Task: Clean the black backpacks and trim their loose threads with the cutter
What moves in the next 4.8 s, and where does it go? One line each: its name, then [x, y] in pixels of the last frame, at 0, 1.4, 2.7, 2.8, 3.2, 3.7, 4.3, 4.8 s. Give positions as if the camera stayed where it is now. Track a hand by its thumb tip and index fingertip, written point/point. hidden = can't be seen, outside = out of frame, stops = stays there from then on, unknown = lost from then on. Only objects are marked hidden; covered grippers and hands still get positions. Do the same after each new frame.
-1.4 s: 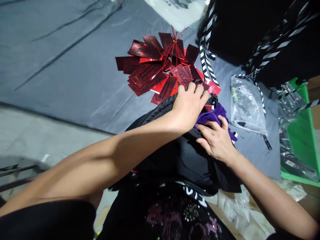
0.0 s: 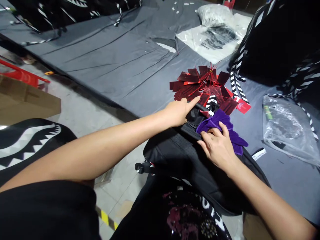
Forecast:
black shark-mouth backpack: [198, 163] [193, 157] [194, 152] [196, 154] [197, 153] [195, 153] [197, 154] [198, 152]
purple cleaning glove: [222, 129] [214, 121] [214, 121] [215, 122] [218, 123] [214, 120] [213, 116] [212, 114]
right hand: [200, 140]/[201, 137] [183, 137]/[185, 127] [182, 133]/[183, 125] [184, 133]/[185, 126] [192, 138]/[193, 131] [185, 135]/[185, 128] stops

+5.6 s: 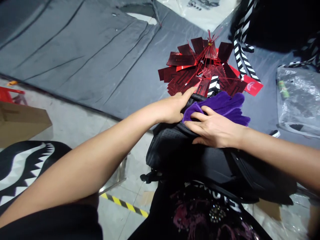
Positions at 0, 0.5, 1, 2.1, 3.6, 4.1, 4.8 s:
purple cleaning glove: [220, 109] [219, 107] [219, 108] [224, 111] [227, 115] [227, 115] [216, 115]
left hand: [182, 117]/[196, 87] [185, 115]/[195, 88] [177, 108]/[180, 98] [178, 110]/[179, 98] [181, 116]/[199, 85] stops
right hand: [191, 140]/[189, 129] [191, 141]/[182, 126] [188, 143]/[181, 123] [189, 141]/[183, 118] [195, 139]/[191, 120] [193, 141]/[191, 123] [201, 119]/[191, 109]

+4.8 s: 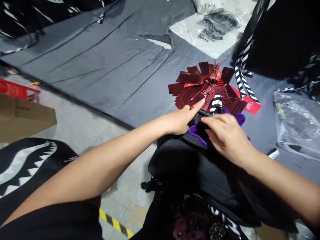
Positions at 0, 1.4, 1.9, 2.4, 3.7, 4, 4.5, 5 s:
black shark-mouth backpack: [207, 172] [201, 172] [205, 168] [209, 171] [213, 167] [212, 168] [208, 171] [201, 165]
purple cleaning glove: [219, 130] [225, 127] [226, 126] [230, 130] [232, 132] [230, 132] [227, 132] [227, 135]
left hand: [187, 127]/[204, 100] [182, 128]/[181, 115] [180, 128]/[180, 116] [184, 127]/[184, 110] [186, 129]/[201, 103] [186, 129]/[200, 102] [186, 128]/[200, 101] [188, 125]/[195, 104]
right hand: [205, 132]/[197, 123] [187, 130]/[178, 108] [188, 131]/[177, 109] [207, 132]/[197, 106] [211, 133]/[209, 112] [203, 133]/[204, 109] [199, 150]/[202, 140] [216, 149]/[221, 138]

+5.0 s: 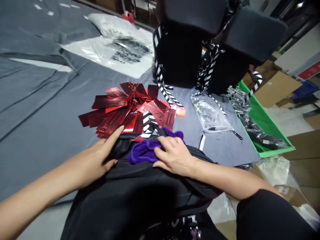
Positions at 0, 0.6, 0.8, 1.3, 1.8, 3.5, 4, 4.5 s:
black shark-mouth backpack: [142, 190] [152, 185] [152, 182] [155, 180] [158, 177] hidden [154, 184] [158, 188]
purple cleaning glove: [153, 147] [216, 134] stops
small dark card: hidden hidden hidden hidden hidden [211, 129] [213, 128] [212, 141]
left hand: [115, 155]/[117, 128] [112, 153]/[115, 128] [110, 153]/[114, 127] [112, 154]/[112, 128] [109, 158]/[110, 129] unknown
right hand: [149, 165]/[154, 150] [220, 133]/[218, 134] [214, 130]/[213, 128] [209, 124]/[210, 118] [206, 119]/[206, 116] [210, 133]/[208, 132] [217, 129]/[214, 127] [218, 141]/[217, 137]

